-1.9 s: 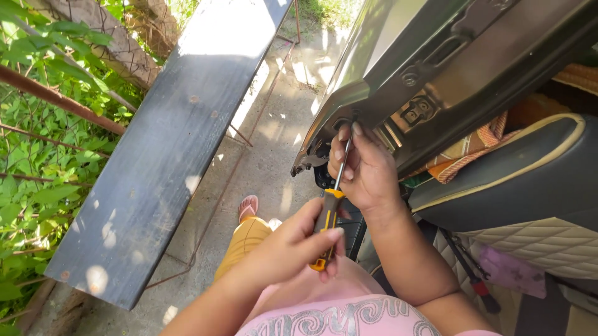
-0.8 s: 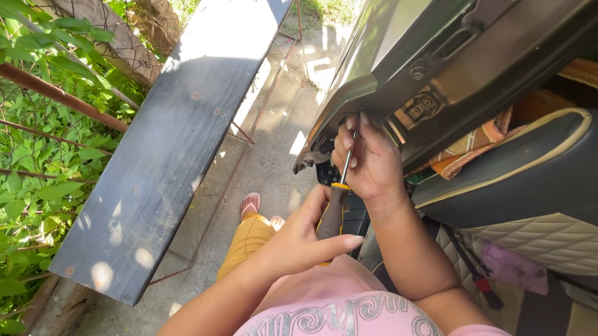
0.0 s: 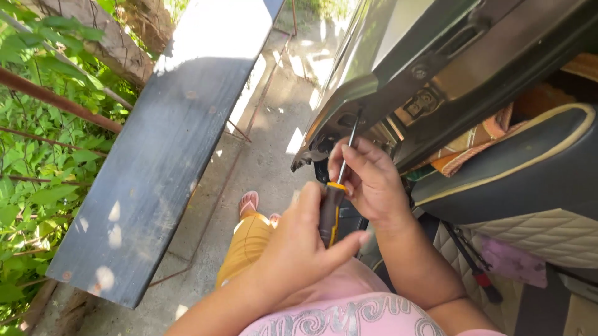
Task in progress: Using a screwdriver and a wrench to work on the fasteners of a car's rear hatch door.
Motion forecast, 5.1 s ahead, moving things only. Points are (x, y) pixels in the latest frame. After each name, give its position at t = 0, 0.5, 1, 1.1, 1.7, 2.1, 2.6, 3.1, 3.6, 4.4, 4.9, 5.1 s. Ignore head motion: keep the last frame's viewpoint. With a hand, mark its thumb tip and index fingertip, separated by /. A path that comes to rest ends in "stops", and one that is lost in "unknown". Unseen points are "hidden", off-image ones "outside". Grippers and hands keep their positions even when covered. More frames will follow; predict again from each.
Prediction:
yellow and black screwdriver: (336, 188) (333, 185) (332, 185) (341, 187) (336, 187) (327, 182) (351, 187) (329, 183) (344, 189) (341, 186) (325, 179) (333, 183)
left hand: (358, 229)/(331, 205) (339, 220)/(328, 204) (317, 204)/(348, 214) (333, 209)/(340, 216) (326, 206)/(354, 205) (339, 218)/(315, 203) (353, 220)/(361, 215) (347, 237)/(322, 200) (355, 225)/(340, 217) (329, 217)/(359, 205) (311, 203)/(303, 184) (353, 244)/(331, 198)
right hand: (346, 148)/(337, 153) (348, 148)/(335, 147) (350, 142)/(339, 141) (352, 144)/(338, 142) (355, 140)/(341, 142) (344, 148)/(327, 146) (356, 149)/(342, 150) (339, 153)/(339, 156) (351, 153)/(345, 159) (351, 148)/(343, 166) (329, 162)/(327, 169) (342, 160)/(335, 173)

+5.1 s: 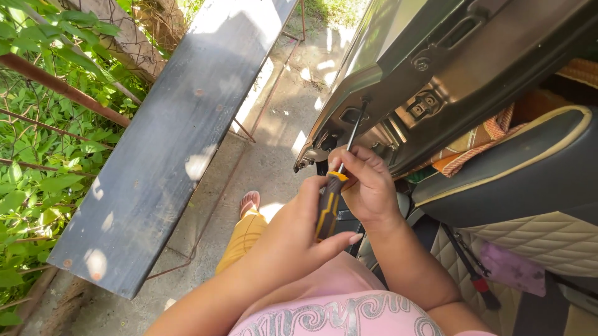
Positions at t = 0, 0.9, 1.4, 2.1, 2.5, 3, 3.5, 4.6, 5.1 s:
yellow and black screwdriver: (336, 177) (341, 179) (350, 183) (343, 180) (343, 181) (347, 183) (347, 180) (344, 181) (354, 180)
left hand: (354, 237)/(334, 192) (356, 238)/(328, 206) (347, 232)/(340, 219) (350, 235)/(333, 221) (325, 211)/(351, 213) (358, 220)/(334, 210) (336, 214)/(340, 210) (357, 213)/(330, 205) (350, 202)/(361, 207)
right hand: (346, 155)/(339, 168) (348, 155)/(337, 160) (355, 156)/(344, 157) (347, 161)/(341, 171) (347, 159)/(339, 168) (351, 156)/(341, 169) (354, 152)/(344, 164) (351, 152)/(343, 159) (360, 144)/(354, 157)

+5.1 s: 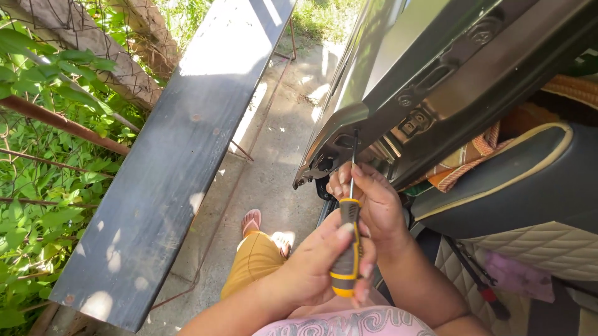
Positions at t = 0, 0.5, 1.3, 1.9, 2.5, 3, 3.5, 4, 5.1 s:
yellow and black screwdriver: (349, 204) (336, 202) (322, 196) (342, 203) (350, 207) (346, 206) (310, 215) (237, 187) (290, 146)
small steel wrench: (476, 264) (476, 264) (476, 264) (476, 264) (476, 264) (476, 264) (476, 264) (476, 264) (450, 206)
left hand: (347, 228)/(358, 231) (349, 233)/(327, 227) (325, 222)/(309, 216) (344, 227)/(352, 235) (358, 251)/(351, 237) (358, 229)/(349, 232) (307, 245)/(301, 233) (272, 202)/(265, 199) (331, 159)/(308, 127)
right hand: (353, 169)/(348, 182) (343, 179)/(334, 185) (334, 174)/(323, 183) (350, 172)/(345, 190) (355, 169)/(350, 187) (353, 170)/(347, 188) (351, 221)/(351, 226) (492, 276)/(497, 271) (465, 218)/(469, 211)

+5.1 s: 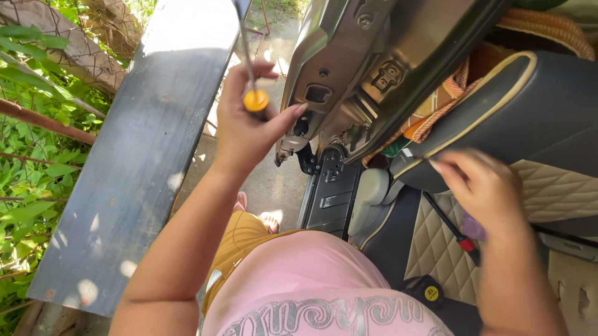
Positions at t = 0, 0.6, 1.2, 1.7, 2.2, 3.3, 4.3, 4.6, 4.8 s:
yellow and black screwdriver: (255, 97) (274, 61) (284, 54) (285, 53) (282, 57) (284, 58) (279, 75) (275, 74) (279, 78)
small steel wrench: (425, 158) (348, 85) (349, 77) (345, 76) (339, 77) (339, 85) (345, 90) (372, 80) (354, 78)
left hand: (300, 109)/(272, 75) (319, 85)/(281, 26) (331, 87)/outside (330, 87)/outside (331, 89)/(271, 2) (334, 86)/(266, 1) (324, 88)/(268, 32) (323, 89)/(266, 32) (322, 92)/(268, 33)
right hand: (440, 168)/(444, 161) (366, 90)/(378, 93) (368, 94)/(381, 97) (373, 93)/(385, 93) (364, 85)/(376, 94) (353, 96)/(355, 105) (363, 98)/(368, 101) (397, 91)/(421, 97) (372, 85)/(390, 84)

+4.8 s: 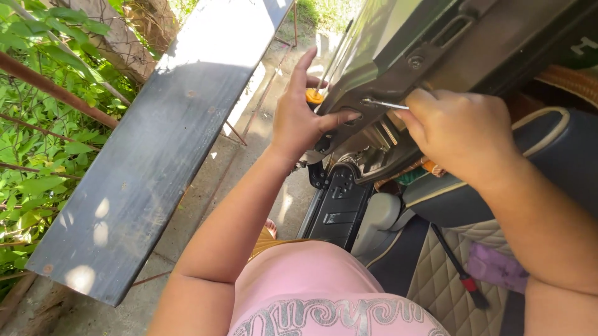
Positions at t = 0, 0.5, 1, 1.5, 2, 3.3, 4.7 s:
yellow and black screwdriver: (316, 93) (320, 90) (319, 89) (320, 90) (309, 99) (304, 94) (303, 96)
small steel wrench: (392, 105) (382, 106) (381, 105) (385, 104) (396, 105) (386, 117) (384, 105)
left hand: (356, 113)/(311, 50) (364, 111)/(314, 44) (364, 108)/(309, 43) (361, 110)/(315, 49) (338, 119)/(319, 77) (337, 121)/(322, 86) (338, 117)/(322, 89)
right hand: (403, 113)/(422, 115) (394, 108)/(408, 116) (397, 107)/(414, 121) (396, 113)/(413, 118) (403, 113)/(422, 109) (393, 126)/(407, 132) (392, 101)/(415, 122)

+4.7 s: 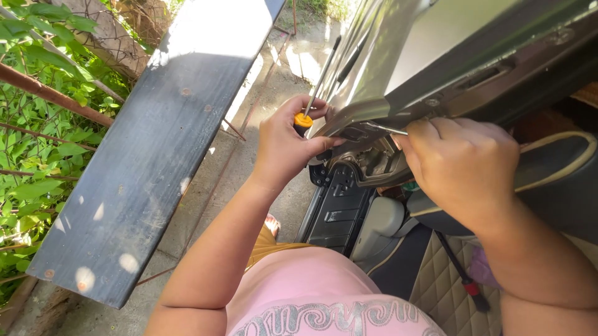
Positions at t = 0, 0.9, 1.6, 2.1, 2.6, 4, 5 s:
small steel wrench: (392, 131) (488, 110) (471, 114) (480, 105) (468, 104) (465, 82) (587, 21)
left hand: (342, 141)/(324, 109) (341, 141)/(325, 112) (342, 141)/(325, 109) (342, 140)/(324, 110) (343, 140)/(325, 108) (336, 136)/(322, 122) (341, 140)/(320, 122)
right hand: (401, 127)/(426, 151) (495, 115)/(522, 139) (482, 120)/(525, 157) (488, 112)/(534, 136) (482, 105)/(519, 129) (471, 90)/(499, 102) (586, 39)/outside

